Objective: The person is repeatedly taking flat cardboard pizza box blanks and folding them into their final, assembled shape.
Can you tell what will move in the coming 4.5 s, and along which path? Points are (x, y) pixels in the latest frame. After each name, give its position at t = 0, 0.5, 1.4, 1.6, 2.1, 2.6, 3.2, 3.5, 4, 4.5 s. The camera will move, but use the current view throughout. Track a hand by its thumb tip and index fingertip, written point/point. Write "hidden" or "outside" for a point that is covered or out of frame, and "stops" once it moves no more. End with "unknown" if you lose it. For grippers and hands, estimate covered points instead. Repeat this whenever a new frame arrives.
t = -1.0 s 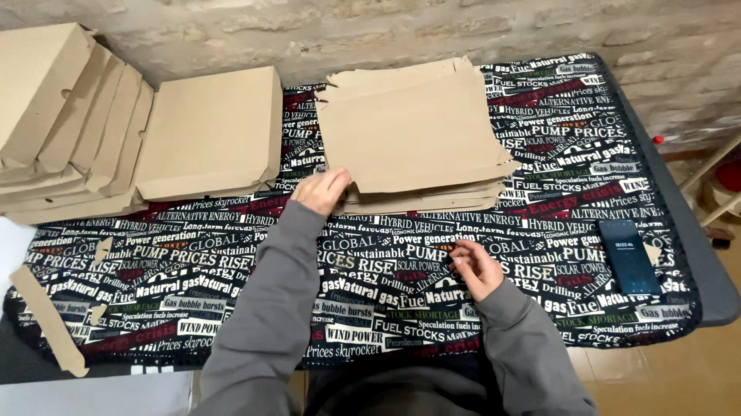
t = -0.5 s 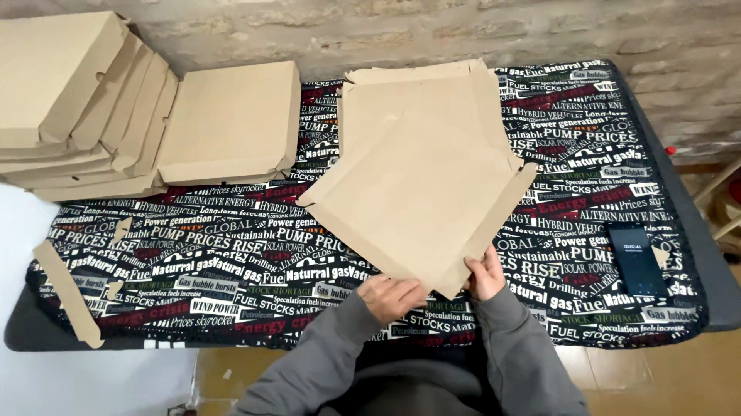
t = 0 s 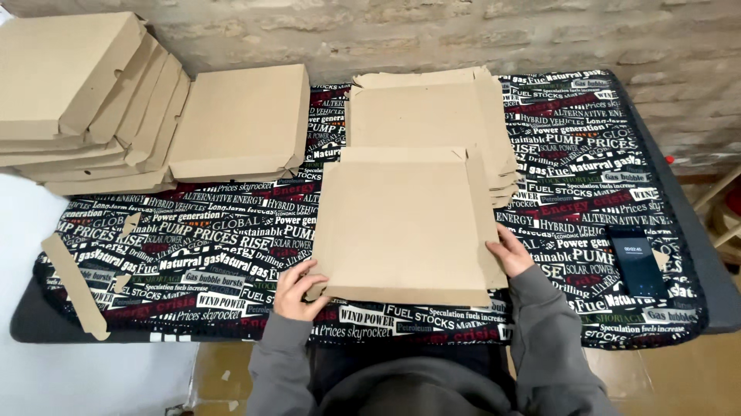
brown cardboard pizza box blank: (403, 226) (394, 215) (395, 210) (399, 208) (397, 218) (413, 271) (413, 276) (409, 277) (404, 279) (357, 219)
left hand: (329, 293)/(325, 279) (340, 283)/(331, 279) (337, 271)/(336, 266) (343, 277)/(344, 270) (341, 286)/(340, 285) (330, 349)/(332, 347) (327, 350)/(330, 347) (327, 350)/(328, 346) (329, 349)/(329, 345) (302, 317)/(298, 315)
right hand: (487, 242)/(487, 220) (463, 289)/(465, 272) (466, 273)/(468, 274) (466, 273)/(468, 274) (475, 281)/(478, 255) (491, 199)/(505, 184) (498, 208)/(491, 195) (502, 199)/(480, 195) (485, 199)/(466, 199) (502, 214)/(495, 204)

